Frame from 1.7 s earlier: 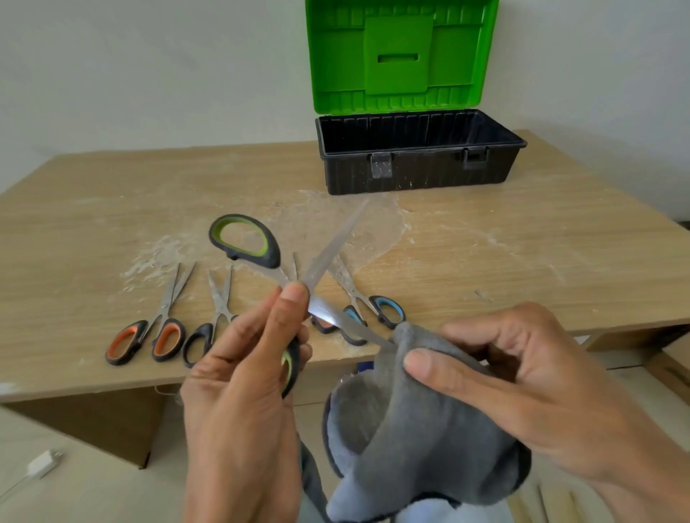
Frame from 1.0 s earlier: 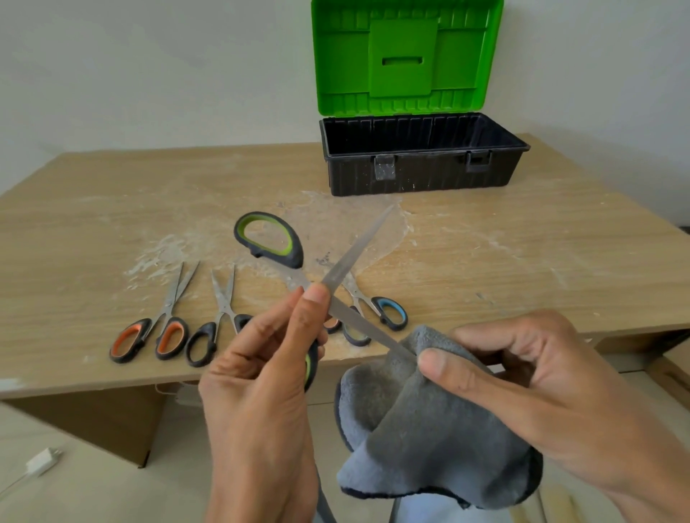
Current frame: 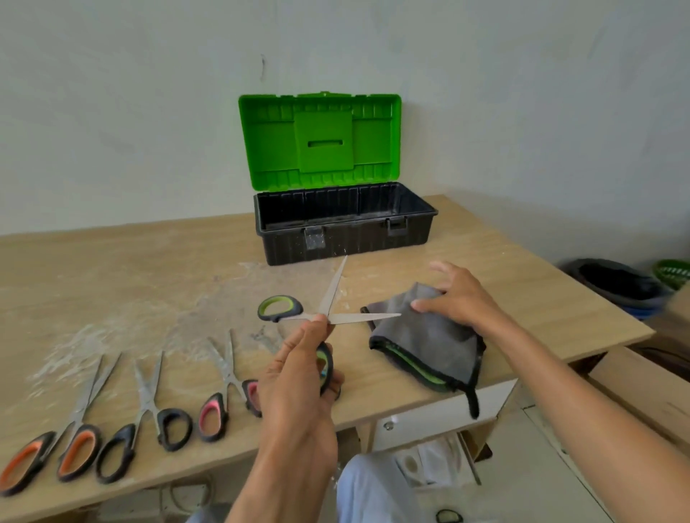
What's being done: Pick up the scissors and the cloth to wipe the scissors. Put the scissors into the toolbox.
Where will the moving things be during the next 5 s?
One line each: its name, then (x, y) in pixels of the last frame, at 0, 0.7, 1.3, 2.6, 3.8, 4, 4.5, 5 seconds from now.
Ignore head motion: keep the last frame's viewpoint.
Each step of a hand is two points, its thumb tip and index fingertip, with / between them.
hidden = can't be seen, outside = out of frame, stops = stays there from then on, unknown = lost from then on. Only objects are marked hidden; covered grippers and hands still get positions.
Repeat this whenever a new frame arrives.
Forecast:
green-handled scissors: (321, 318) (365, 294) (378, 261) hidden hidden hidden hidden hidden
left hand: (325, 314)/(329, 317) (320, 275)/(333, 284) (360, 272)/(358, 270) (319, 210)/(303, 238) (319, 215)/(308, 215) (317, 232)/(304, 210) (297, 372)/(274, 351) (309, 413)/(284, 390)
right hand: (409, 307)/(428, 266) (383, 317)/(374, 315) (390, 270)/(385, 272) (381, 216)/(394, 211) (360, 204)/(366, 210) (345, 213)/(348, 202) (305, 368)/(311, 333) (309, 387)/(319, 361)

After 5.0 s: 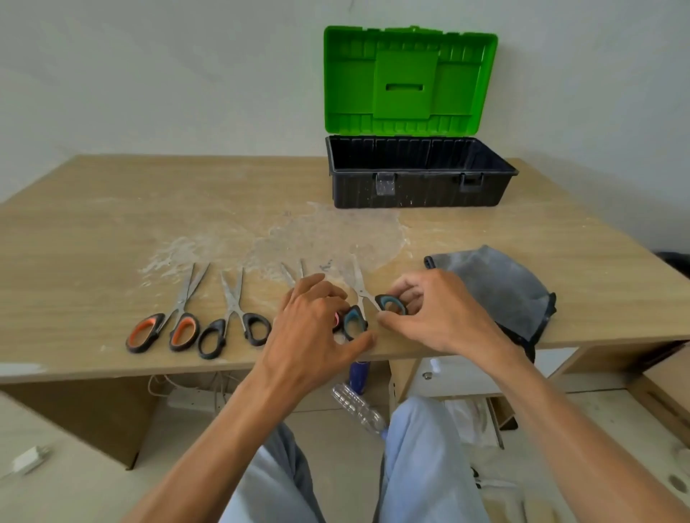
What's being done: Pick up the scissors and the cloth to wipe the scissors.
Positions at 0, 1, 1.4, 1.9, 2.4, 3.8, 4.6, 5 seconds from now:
gray cloth: (498, 289) (498, 289) (488, 283) (472, 300) (483, 304) (390, 374) (430, 376) (428, 386)
blue-handled scissors: (361, 293) (355, 296) (338, 298) (342, 304) (352, 289) (351, 307) (359, 323) (365, 326)
left hand: (374, 336)/(349, 316) (354, 296)/(356, 294) (347, 300)/(342, 294) (347, 304)/(354, 300) (355, 279)/(362, 287) (358, 299)/(364, 297) (368, 318)/(376, 333) (375, 323)/(380, 338)
right hand: (374, 316)/(383, 296) (387, 334)/(382, 315) (425, 287)/(464, 269) (464, 270)/(488, 288) (478, 228)/(492, 260) (405, 331)/(377, 322) (426, 320)/(416, 301) (417, 332)/(394, 312)

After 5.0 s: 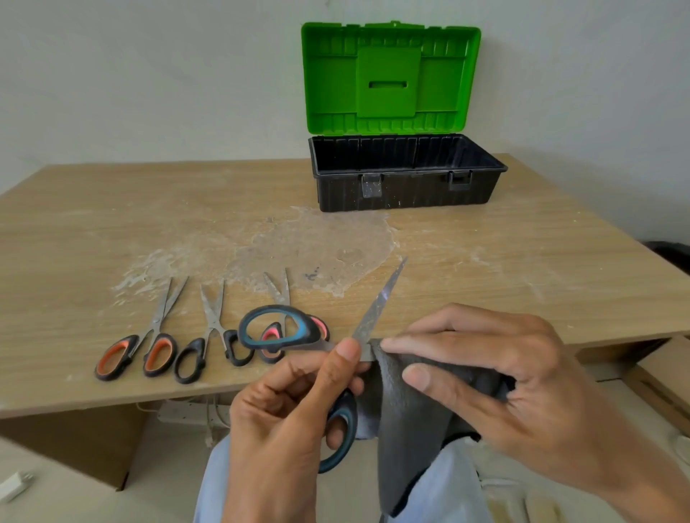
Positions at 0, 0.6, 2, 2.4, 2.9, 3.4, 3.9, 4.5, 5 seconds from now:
gray cloth: (423, 415) (461, 432) (441, 442) (424, 422) (431, 430) (433, 430) (444, 433) (432, 444) (414, 402)
blue-handled scissors: (353, 347) (355, 352) (353, 366) (352, 362) (367, 361) (367, 360) (340, 351) (366, 370) (342, 355)
left hand: (360, 351)/(367, 364) (362, 359)/(369, 368) (358, 368)/(365, 383) (359, 364)/(366, 377) (375, 363)/(377, 375) (372, 361)/(375, 376) (345, 354)/(348, 371) (379, 369)/(369, 394) (347, 350)/(352, 374)
right hand: (407, 357)/(382, 334) (447, 357)/(413, 345) (449, 366)/(423, 385) (422, 393)/(403, 343) (433, 370)/(427, 407) (429, 383)/(419, 412) (454, 363)/(445, 398) (419, 367)/(416, 417) (395, 386)/(388, 359)

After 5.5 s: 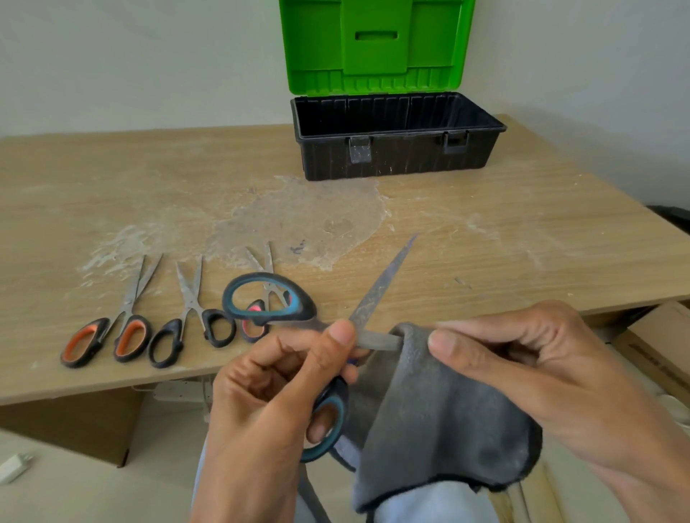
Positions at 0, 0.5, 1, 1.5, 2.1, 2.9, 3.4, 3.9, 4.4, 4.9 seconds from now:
gray cloth: (437, 421) (448, 408) (430, 427) (420, 409) (418, 411) (451, 420) (438, 438) (433, 428) (424, 427) (419, 434)
blue-handled scissors: (346, 332) (341, 333) (365, 335) (366, 337) (357, 341) (340, 342) (334, 345) (344, 346) (349, 353) (328, 350)
left hand: (356, 330)/(358, 355) (350, 329)/(352, 353) (398, 329)/(369, 357) (379, 337)/(375, 360) (366, 340)/(363, 361) (352, 349)/(347, 360) (344, 344)/(343, 366) (358, 348)/(356, 370) (360, 355)/(358, 376) (332, 354)/(340, 369)
right hand: (449, 345)/(417, 319) (441, 348)/(428, 319) (404, 340)/(381, 372) (409, 339)/(385, 378) (412, 351)/(393, 392) (460, 342)/(461, 408) (426, 366)/(494, 416) (420, 364)/(471, 415) (412, 365)/(429, 399) (442, 369)/(439, 401)

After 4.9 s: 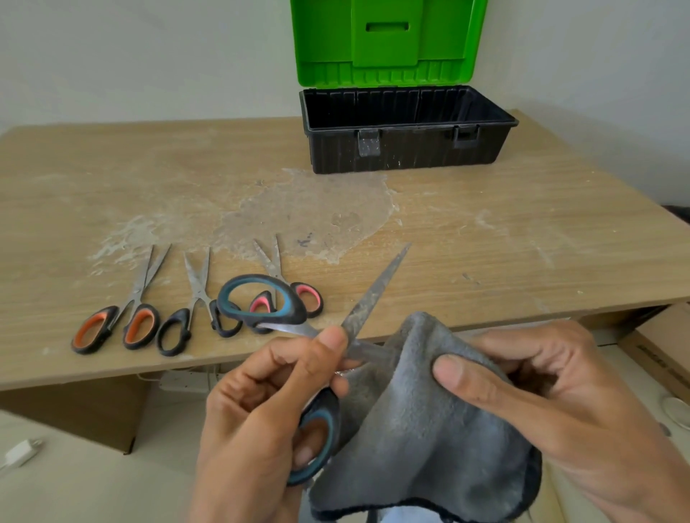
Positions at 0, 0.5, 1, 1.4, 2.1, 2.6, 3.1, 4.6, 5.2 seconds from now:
gray cloth: (426, 426) (441, 420) (442, 431) (438, 413) (426, 410) (417, 431) (416, 429) (486, 407) (493, 425)
blue-handled scissors: (337, 339) (312, 332) (324, 336) (305, 326) (325, 326) (349, 342) (345, 340) (335, 368) (345, 368)
left hand: (341, 343)/(348, 358) (334, 352)/(316, 352) (338, 330)/(331, 352) (309, 327)/(319, 338) (332, 318)/(333, 344) (363, 339)/(353, 360) (358, 346)/(356, 359) (359, 395)/(356, 368) (361, 392)/(361, 364)
right hand: (451, 361)/(446, 394) (494, 365)/(451, 382) (459, 359)/(429, 361) (453, 360)/(429, 347) (431, 351)/(407, 363) (407, 358)/(394, 385) (411, 352)/(412, 380) (463, 339)/(424, 346) (434, 336)/(405, 345)

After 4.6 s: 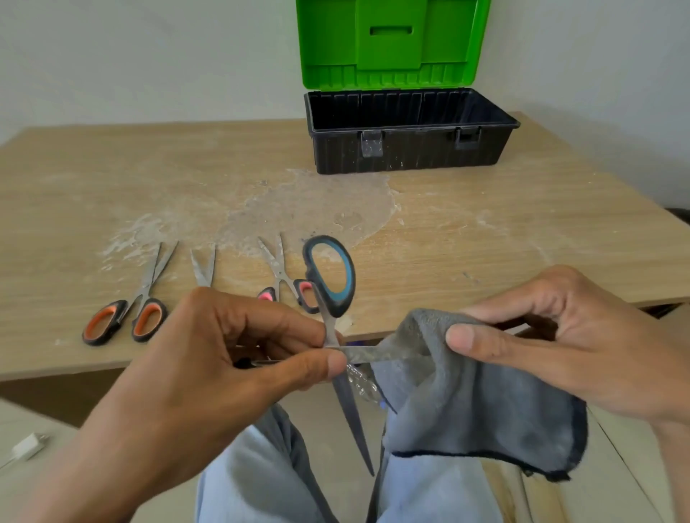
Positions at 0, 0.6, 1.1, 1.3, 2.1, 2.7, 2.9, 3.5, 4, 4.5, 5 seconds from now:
gray cloth: (480, 394) (486, 409) (411, 389) (425, 383) (439, 418) (416, 394) (449, 395) (494, 394) (422, 392) (412, 382) (427, 379)
blue-handled scissors: (335, 354) (345, 355) (342, 351) (360, 350) (348, 346) (349, 341) (340, 339) (349, 338) (349, 339) (346, 337) (351, 332)
left hand: (358, 380)/(355, 354) (360, 377)/(360, 351) (358, 363)/(355, 353) (374, 365)/(374, 349) (367, 366)/(363, 356) (370, 357)/(370, 351) (360, 354)/(360, 354) (371, 346)/(370, 344) (368, 351)/(368, 346) (362, 348)/(362, 343) (367, 347)/(366, 338)
right hand: (458, 329)/(422, 337) (431, 325)/(403, 335) (413, 319)/(401, 322) (394, 316)/(387, 331) (393, 349)/(412, 378) (398, 336)/(441, 381) (419, 316)/(429, 349) (420, 318)/(426, 338) (406, 319)/(416, 338) (391, 324)/(400, 356) (401, 305)/(399, 334)

